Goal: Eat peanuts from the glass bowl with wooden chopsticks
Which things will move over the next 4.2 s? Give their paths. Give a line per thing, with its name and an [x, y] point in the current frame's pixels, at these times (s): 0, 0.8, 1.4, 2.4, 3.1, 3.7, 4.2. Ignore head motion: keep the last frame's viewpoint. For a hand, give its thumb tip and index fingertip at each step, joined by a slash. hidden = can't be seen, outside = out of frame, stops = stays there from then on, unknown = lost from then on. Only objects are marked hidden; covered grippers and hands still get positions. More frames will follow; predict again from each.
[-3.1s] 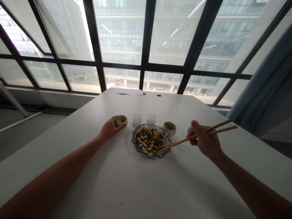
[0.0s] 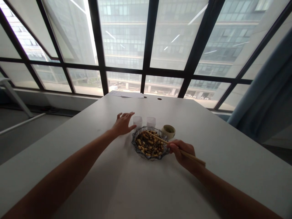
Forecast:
wooden chopsticks: [174, 147] [177, 138] [177, 126] [171, 134] [171, 137] [175, 128] [166, 126]
left hand: [135, 126]/[135, 114] [137, 127]/[144, 114] [136, 126]/[138, 113] [137, 127]/[137, 116] stops
right hand: [170, 145]/[168, 148] [173, 131]/[170, 135] [173, 116]/[166, 126] [161, 131]/[164, 138] [163, 130]/[164, 139] [172, 120]/[167, 127] [162, 117]/[160, 127]

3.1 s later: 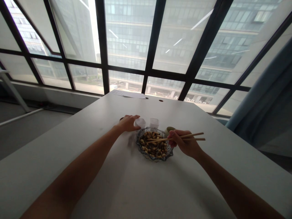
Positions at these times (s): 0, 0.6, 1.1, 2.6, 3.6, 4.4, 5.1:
wooden chopsticks: [176, 139] [181, 131] [172, 128] [178, 140] [188, 148] [187, 153] [180, 146]
green ceramic cup: [122, 120] [122, 120] [122, 120] [122, 120] [125, 123] stops
left hand: [140, 128]/[140, 116] [140, 128]/[140, 116] [140, 128]/[140, 116] [141, 128]/[140, 116] [128, 127]/[122, 117] [129, 126]/[123, 118] [129, 130]/[125, 118]
right hand: [169, 132]/[168, 141] [178, 122]/[172, 129] [169, 118]/[165, 128] [175, 132]/[172, 140] [193, 140]/[182, 148] [186, 143]/[179, 152] [186, 136]/[179, 143]

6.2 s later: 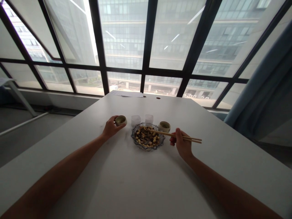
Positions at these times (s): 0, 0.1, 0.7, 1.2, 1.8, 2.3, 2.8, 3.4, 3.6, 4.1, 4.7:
wooden chopsticks: [176, 136] [176, 136] [178, 135] [174, 141] [176, 133] [163, 120] [175, 130] [173, 129] [165, 132] [172, 129] [172, 131]
left hand: [125, 124]/[119, 117] [125, 124]/[119, 117] [124, 123]/[118, 118] [128, 122]/[122, 111] [135, 121]/[139, 109] [136, 122]/[138, 109] [136, 122]/[134, 114] [127, 121]/[120, 114] stops
right hand: [178, 128]/[172, 135] [179, 128]/[173, 134] [181, 128]/[174, 134] [170, 138]/[168, 139] [178, 126]/[172, 131] [159, 115]/[157, 121] [171, 118]/[172, 132] [170, 117]/[170, 130] [159, 126]/[162, 135] [163, 124]/[169, 133] [162, 127]/[169, 137]

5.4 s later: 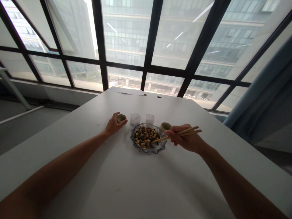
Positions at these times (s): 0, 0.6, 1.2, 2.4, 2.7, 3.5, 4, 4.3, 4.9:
wooden chopsticks: [176, 135] [177, 135] [179, 134] [181, 130] [186, 124] [188, 128] [192, 139] [194, 145] [179, 139]
green ceramic cup: [166, 127] [166, 127] [166, 127] [166, 127] [166, 127] [166, 127] [166, 127] [166, 128] [167, 120]
left hand: [126, 120]/[120, 113] [126, 120]/[120, 113] [127, 121]/[120, 113] [127, 120]/[120, 113] [127, 121]/[120, 113] [129, 120]/[125, 111] [163, 124]/[162, 115] [172, 131]/[166, 121] [171, 128]/[165, 115]
right hand: [165, 132]/[172, 142] [166, 130]/[174, 141] [168, 127]/[171, 138] [173, 122]/[173, 133] [186, 110]/[180, 123] [194, 115]/[184, 126] [196, 129]/[183, 137] [194, 135]/[182, 141] [185, 131]/[175, 138]

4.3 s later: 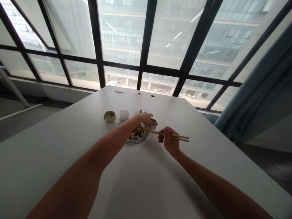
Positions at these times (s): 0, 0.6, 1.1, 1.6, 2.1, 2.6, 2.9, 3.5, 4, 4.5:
wooden chopsticks: [168, 135] [158, 131] [161, 133] [162, 135] [160, 131] [165, 133] [178, 129] [179, 128] [172, 132] [171, 129]
green ceramic cup: [152, 123] [153, 115] [155, 115] [153, 114] [152, 111] [149, 113] [149, 113] [154, 115] [154, 117] [154, 120]
left hand: [156, 126]/[154, 117] [156, 123]/[152, 111] [158, 122]/[156, 111] [155, 121]/[154, 109] [154, 118]/[152, 106] [152, 119]/[150, 107] [151, 120]/[150, 109] [155, 123]/[156, 111] [155, 125]/[156, 113] [157, 127]/[154, 119]
right hand: [167, 126]/[160, 132] [161, 124]/[155, 131] [169, 126]/[162, 132] [168, 127]/[161, 134] [166, 124]/[158, 130] [174, 127]/[165, 132] [189, 123]/[178, 129] [188, 123]/[177, 126] [171, 126]/[168, 128] [167, 124]/[167, 130]

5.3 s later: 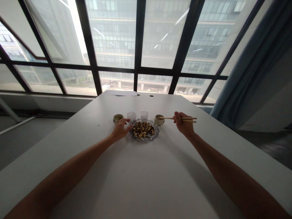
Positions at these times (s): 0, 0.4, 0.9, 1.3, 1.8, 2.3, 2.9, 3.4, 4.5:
wooden chopsticks: [177, 119] [166, 120] [166, 121] [168, 119] [167, 120] [167, 120] [165, 121] [167, 117] [168, 118]
left hand: [131, 125]/[131, 121] [132, 126]/[133, 123] [132, 125]/[132, 123] [131, 124]/[131, 123] [125, 121]/[116, 113] [124, 122]/[117, 115] [123, 123]/[118, 113] [124, 123]/[119, 113] [124, 120]/[117, 113]
right hand: [174, 113]/[174, 120] [161, 112]/[160, 121] [161, 114]/[161, 122] [163, 112]/[164, 120] [163, 112]/[163, 120] [162, 115]/[165, 121] [158, 119]/[162, 125] [164, 110]/[164, 117] [164, 112]/[165, 119]

